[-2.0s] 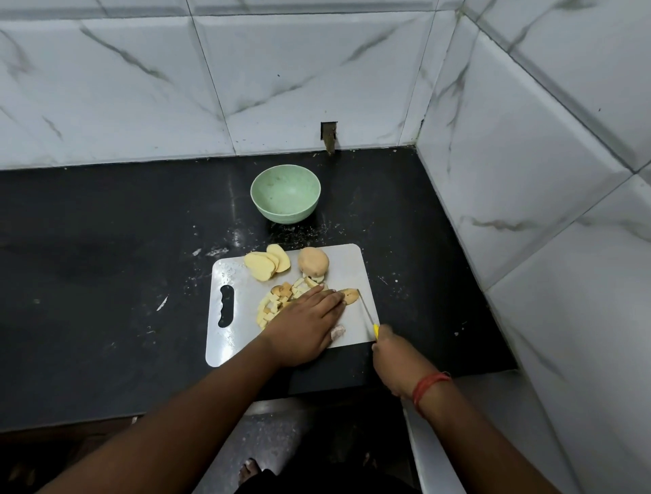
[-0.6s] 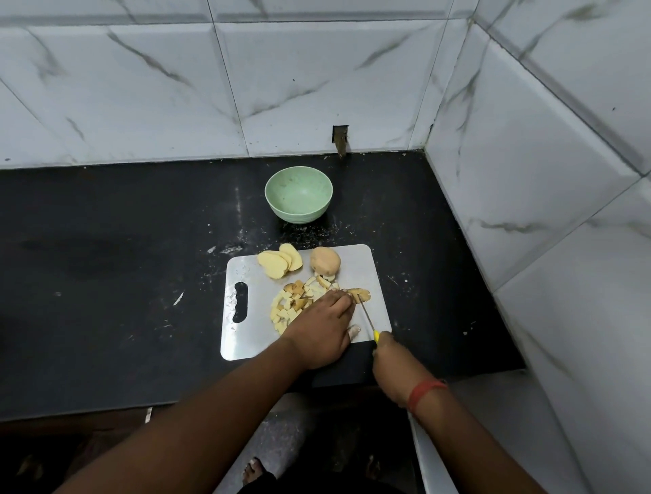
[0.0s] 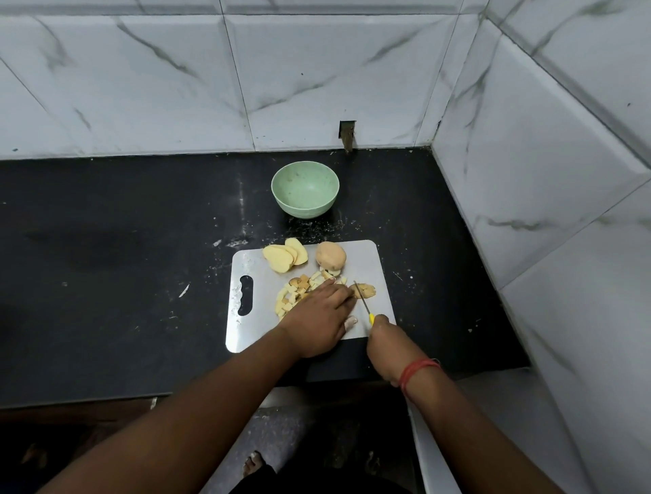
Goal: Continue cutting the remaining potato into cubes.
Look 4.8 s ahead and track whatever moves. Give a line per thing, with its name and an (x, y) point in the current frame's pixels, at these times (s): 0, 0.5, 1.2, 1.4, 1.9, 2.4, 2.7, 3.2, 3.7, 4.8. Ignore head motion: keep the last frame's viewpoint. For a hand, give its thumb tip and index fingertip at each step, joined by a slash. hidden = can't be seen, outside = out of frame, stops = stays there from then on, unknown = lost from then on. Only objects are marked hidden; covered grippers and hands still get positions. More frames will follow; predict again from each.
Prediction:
yellow-handled knife: (367, 310) (375, 329) (363, 311) (366, 317) (403, 305) (397, 297) (384, 292) (374, 291) (381, 290) (434, 290)
brown-skinned potato end piece: (362, 291) (362, 290) (341, 286) (341, 286) (341, 286) (341, 286) (341, 286) (341, 286) (341, 286) hidden
narrow oval potato slices: (297, 251) (297, 251) (297, 251) (297, 251) (297, 251) (297, 251) (297, 251) (299, 254) hidden (367, 287)
left hand: (353, 317)/(352, 295) (355, 320)/(352, 294) (352, 319)/(349, 296) (353, 320)/(350, 296) (374, 313)/(370, 291) (348, 311)/(347, 288) (303, 263)/(297, 239) (302, 262)/(302, 238) (308, 263)/(298, 241) (385, 316)/(361, 298)
right hand: (382, 338)/(380, 326) (382, 358)/(383, 352) (371, 339)/(374, 330) (375, 346)/(377, 340) (400, 323)/(403, 331) (396, 317)/(402, 328) (383, 312)/(384, 321) (368, 311)/(372, 320) (375, 311)/(377, 317) (427, 312)/(429, 325)

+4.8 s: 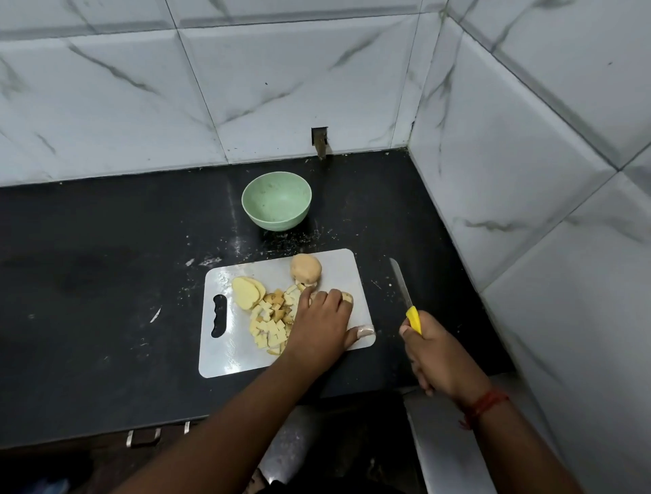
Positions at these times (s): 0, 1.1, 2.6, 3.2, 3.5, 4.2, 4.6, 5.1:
yellow-handled knife: (407, 300) (358, 310) (360, 329) (358, 317) (351, 313) (366, 350) (370, 337) (376, 324)
left hand: (363, 328)/(338, 310) (343, 332)/(342, 307) (343, 332)/(340, 307) (342, 330)/(338, 305) (341, 328)/(338, 307) (340, 329)/(338, 307) (344, 333)/(341, 305) (354, 334)/(346, 305)
right hand: (401, 324)/(404, 337) (364, 332)/(367, 324) (363, 376)/(368, 374) (361, 323)/(367, 329) (350, 356)/(364, 361) (374, 380)/(375, 374) (375, 360)/(380, 360) (377, 344)/(382, 349)

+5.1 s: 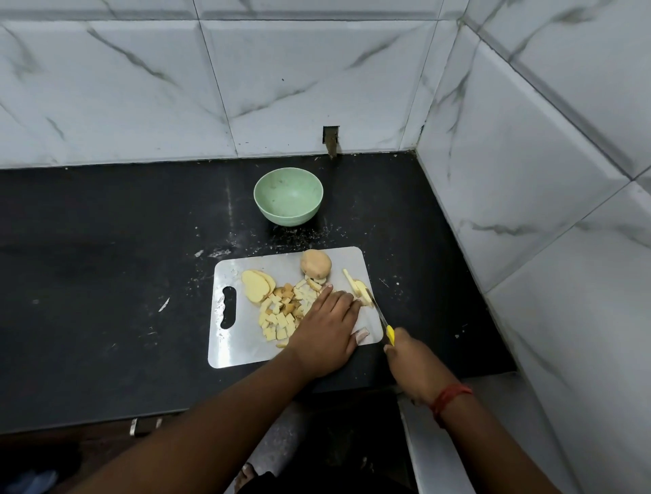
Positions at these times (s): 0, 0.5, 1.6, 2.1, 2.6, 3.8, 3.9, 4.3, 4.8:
yellow-handled knife: (384, 321) (377, 312) (380, 340) (375, 336) (369, 330) (370, 334) (368, 332) (375, 349) (413, 320)
narrow oval potato slices: (359, 291) (360, 295) (360, 307) (361, 308) (359, 306) (364, 309) (364, 308) (363, 308) hidden
left hand: (363, 330)/(355, 301) (363, 332)/(356, 302) (352, 336)/(350, 306) (352, 336)/(349, 306) (350, 334)/(346, 307) (350, 336)/(347, 305) (350, 335)/(347, 304) (352, 336)/(347, 306) (384, 344)/(380, 309)
right hand: (386, 341)/(390, 345) (387, 341)/(384, 333) (388, 368)/(389, 364) (382, 362)/(383, 358) (376, 356)/(378, 350) (373, 355)/(377, 352) (374, 357)/(377, 352) (377, 376)/(381, 379) (404, 344)/(410, 357)

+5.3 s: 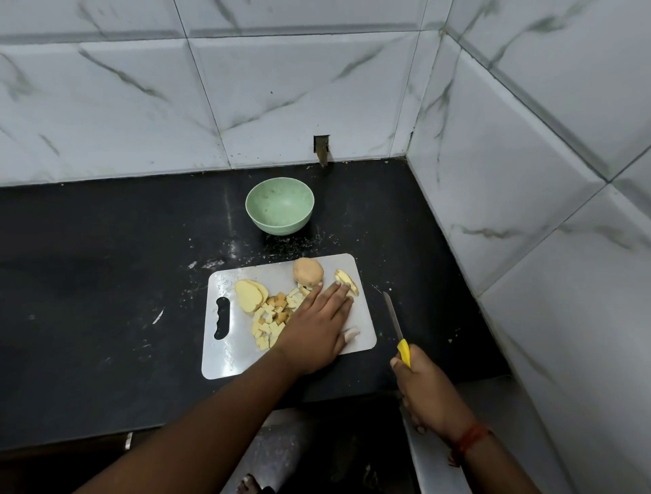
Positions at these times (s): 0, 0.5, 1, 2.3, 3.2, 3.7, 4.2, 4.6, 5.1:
yellow-handled knife: (398, 332) (394, 335) (388, 333) (373, 326) (357, 325) (354, 326) (355, 332) (360, 342) (350, 328)
pale potato strip: (343, 284) (371, 311) (345, 304) stops
left hand: (353, 327)/(345, 299) (374, 351)/(367, 314) (343, 344)/(337, 305) (342, 336)/(329, 305) (338, 335)/(329, 305) stops
right hand: (392, 356)/(396, 369) (389, 360)/(393, 371) (382, 359)/(389, 371) (374, 345)/(379, 347) (369, 354)/(371, 339) (363, 355)/(365, 346) (362, 357)/(364, 349) (367, 366)/(367, 364) (357, 355)/(360, 345)

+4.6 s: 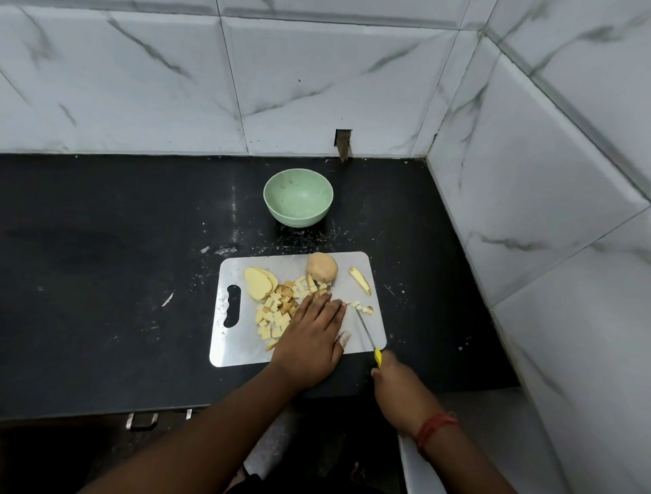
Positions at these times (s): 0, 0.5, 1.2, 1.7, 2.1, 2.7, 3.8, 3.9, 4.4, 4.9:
yellow-handled knife: (371, 342) (361, 327) (399, 331) (397, 324) (400, 324) (391, 327) (379, 338) (380, 334) (371, 333) (363, 325)
pale potato strip: (360, 280) (360, 280) (360, 280) (360, 279) (361, 287) (363, 299) stops
left hand: (345, 332)/(340, 304) (345, 332)/(340, 304) (370, 340)/(369, 310) (365, 320)/(359, 290) (376, 317)/(363, 291) (361, 326)/(351, 298) (358, 327)/(351, 297) (354, 329)/(348, 297) (349, 328)/(344, 300) (349, 329)/(342, 299)
right hand: (377, 368)/(376, 366) (367, 355)/(369, 346) (392, 352)/(398, 362) (392, 344)/(396, 354) (394, 345)/(400, 355) (389, 344)/(393, 348) (385, 364)/(385, 356) (384, 358)/(386, 355) (379, 361)/(380, 353) (371, 354)/(373, 345)

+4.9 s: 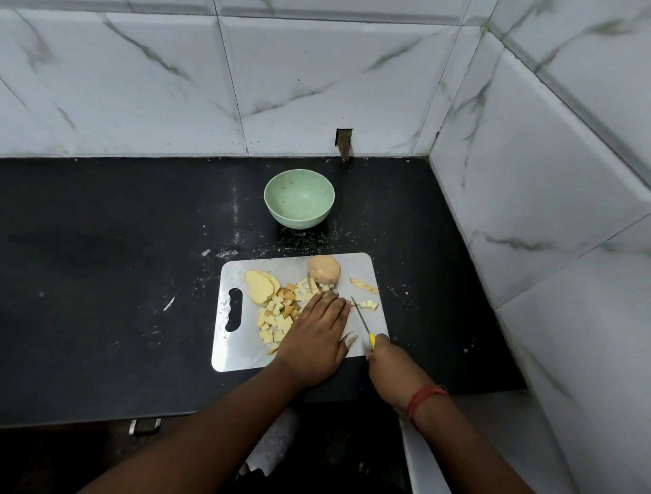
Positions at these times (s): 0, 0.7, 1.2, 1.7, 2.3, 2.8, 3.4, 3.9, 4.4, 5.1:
yellow-handled knife: (366, 327) (389, 339) (409, 338) (406, 338) (385, 329) (379, 329) (376, 332) (374, 332) (389, 353) (414, 334)
potato strip with brown skin: (363, 285) (363, 285) (363, 285) (374, 302) (368, 305) (368, 305) (368, 306) (368, 307) (367, 306) hidden
left hand: (352, 332)/(344, 301) (348, 322)/(344, 302) (356, 323)/(347, 298) (380, 332)/(367, 302) (364, 336)/(355, 306) (363, 337)/(356, 306) (359, 334)/(352, 306) (358, 332)/(352, 304) (357, 333)/(350, 307) (365, 332)/(354, 301)
right hand: (375, 357)/(377, 348) (386, 361)/(389, 370) (401, 362)/(404, 375) (398, 360)/(401, 370) (388, 356)/(391, 354) (383, 353)/(385, 350) (382, 358)/(385, 350) (378, 355)/(381, 350) (387, 378)/(391, 383) (410, 360)/(413, 368)

